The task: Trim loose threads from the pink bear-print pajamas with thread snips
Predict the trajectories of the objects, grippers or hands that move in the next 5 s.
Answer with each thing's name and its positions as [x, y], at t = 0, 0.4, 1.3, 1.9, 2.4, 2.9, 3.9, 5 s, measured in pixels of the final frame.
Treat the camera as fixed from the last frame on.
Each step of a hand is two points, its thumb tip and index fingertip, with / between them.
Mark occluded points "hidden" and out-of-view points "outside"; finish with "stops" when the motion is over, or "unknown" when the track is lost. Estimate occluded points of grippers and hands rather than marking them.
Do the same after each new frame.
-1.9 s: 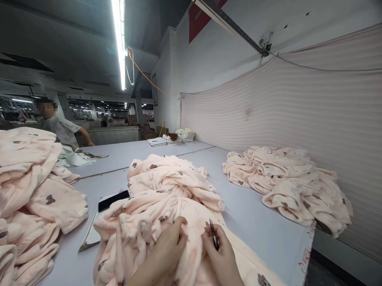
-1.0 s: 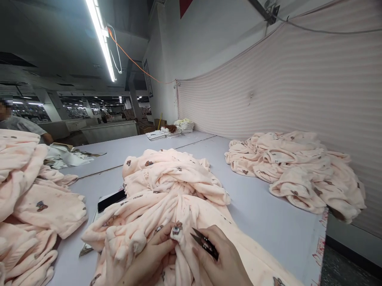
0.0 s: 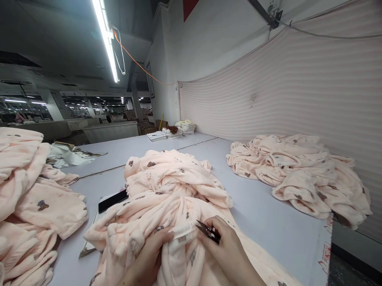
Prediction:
black thread snips: [209, 231] [207, 235] [215, 224] [192, 210] [223, 267] [211, 248] outside outside
pink bear-print pajamas: [178, 234] [174, 236] [161, 242] [169, 246] [182, 249] [177, 247] outside outside
left hand: [176, 232]/[186, 223] [177, 235]/[188, 229] [144, 207]/[154, 202] [191, 261]/[184, 227] [177, 249]/[185, 238] [160, 198]/[157, 191] outside outside
right hand: [200, 233]/[201, 232] [199, 234]/[194, 231] [205, 223]/[206, 232] [187, 220]/[191, 218] [230, 270]/[226, 276] [216, 254]/[208, 246] outside outside

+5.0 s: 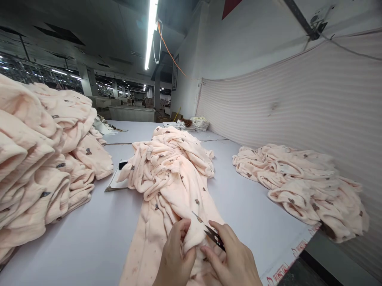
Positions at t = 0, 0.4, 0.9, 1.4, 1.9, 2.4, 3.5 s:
black thread snips: [215, 237] [208, 224] [209, 233] [209, 232] [207, 230] [222, 223] [217, 249]
left hand: [189, 244]/[191, 223] [190, 223]/[197, 230] [187, 219]/[198, 222] [192, 218]/[204, 216] [196, 217]/[206, 212] unknown
right hand: [209, 243]/[207, 228] [209, 228]/[206, 227] [205, 229]/[199, 226] [207, 231]/[201, 222] [210, 231]/[204, 220] [219, 219]/[213, 219] [217, 253]/[211, 249]

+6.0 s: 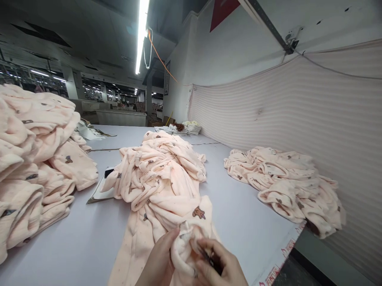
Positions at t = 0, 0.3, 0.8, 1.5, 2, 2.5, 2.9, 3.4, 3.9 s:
black thread snips: hidden [205, 231] [203, 230] [206, 226] [209, 224] [233, 257] [244, 267] [234, 272] [239, 254]
pink bear-print pajamas: [174, 214] [178, 211] [179, 208] [182, 210] [184, 210] [190, 220] [196, 228] [194, 232] [193, 231]
left hand: [182, 226]/[193, 226] [184, 223]/[195, 220] [187, 218]/[199, 218] [185, 215]/[202, 220] [193, 225]/[203, 218] [212, 208]/[210, 197] [231, 275]/[225, 273] [212, 283]/[216, 282] [219, 270]/[220, 267]

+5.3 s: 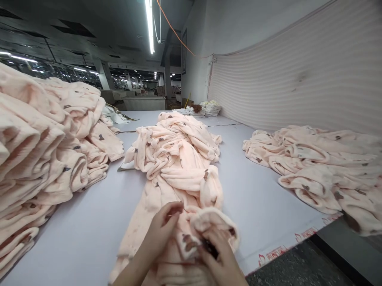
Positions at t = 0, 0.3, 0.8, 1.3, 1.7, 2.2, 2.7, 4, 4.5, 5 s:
black thread snips: [209, 247] [222, 235] [206, 238] [213, 229] [215, 227] [223, 227] [223, 238] [226, 216] stops
pink bear-print pajamas: [182, 211] [182, 210] [181, 210] [181, 207] [180, 208] [183, 211] [186, 207] [190, 198] [192, 195] [192, 196]
left hand: [184, 216]/[187, 211] [197, 251]/[197, 241] [179, 247]/[183, 237] [184, 220]/[192, 231] [188, 219]/[199, 226] [198, 216]/[206, 213] [203, 211]/[210, 204] [216, 209]/[219, 201] [217, 210]/[220, 203] [221, 214]/[224, 205]
right hand: [200, 248]/[197, 248] [211, 233]/[207, 231] [209, 246]/[203, 232] [207, 229]/[205, 223] [207, 224]/[201, 219] [218, 226]/[213, 222] [210, 231]/[208, 233] [226, 219]/[220, 206] [224, 216]/[216, 208] [226, 220]/[218, 209]

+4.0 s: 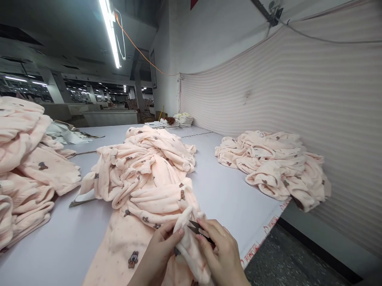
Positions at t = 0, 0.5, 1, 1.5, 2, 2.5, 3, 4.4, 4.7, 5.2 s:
black thread snips: [200, 230] [200, 233] [200, 233] [198, 234] [208, 271] [216, 270] [161, 261] [157, 244] [167, 237] [146, 249]
pink bear-print pajamas: [160, 222] [162, 218] [162, 219] [163, 223] [161, 224] [156, 232] [145, 239] [144, 235] [148, 233] [147, 236]
left hand: [187, 227]/[191, 217] [188, 229]/[192, 219] [192, 232]/[197, 219] [191, 230]/[194, 218] [187, 225]/[185, 224] [179, 221]/[183, 206] [107, 283]/[101, 280] [129, 244]/[147, 242] [149, 223]/[160, 223] [81, 278]/[76, 282]
right hand: [200, 234]/[193, 222] [197, 232]/[189, 225] [200, 235]/[192, 226] [203, 238]/[196, 225] [203, 271]/[201, 266] [201, 262]/[202, 274] [157, 262]/[153, 266] [154, 249]/[150, 245] [160, 246]/[157, 241] [143, 250]/[140, 256]

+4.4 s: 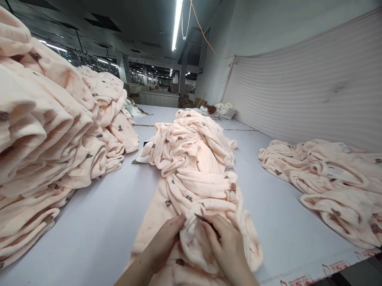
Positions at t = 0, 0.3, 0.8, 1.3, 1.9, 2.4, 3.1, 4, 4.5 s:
black thread snips: [207, 223] [217, 223] [191, 222] [178, 227] [181, 218] [189, 227] [213, 255] [202, 268] [221, 240]
pink bear-print pajamas: [197, 211] [199, 211] [193, 211] [192, 208] [191, 207] [195, 211] [197, 216] [191, 217] [196, 215]
left hand: [187, 213]/[200, 219] [201, 202]/[209, 207] [148, 219]/[144, 219] [154, 238]/[158, 231] [164, 214]/[176, 215] [172, 232]/[185, 215] [202, 275]/[198, 269] [173, 241]/[173, 255] [198, 256]/[203, 246]
right hand: [205, 227]/[200, 221] [210, 227]/[206, 221] [189, 221]/[186, 225] [183, 232]/[176, 217] [182, 218]/[177, 212] [187, 228]/[183, 222] [206, 255]/[207, 264] [198, 275]/[190, 267] [216, 240]/[213, 238]

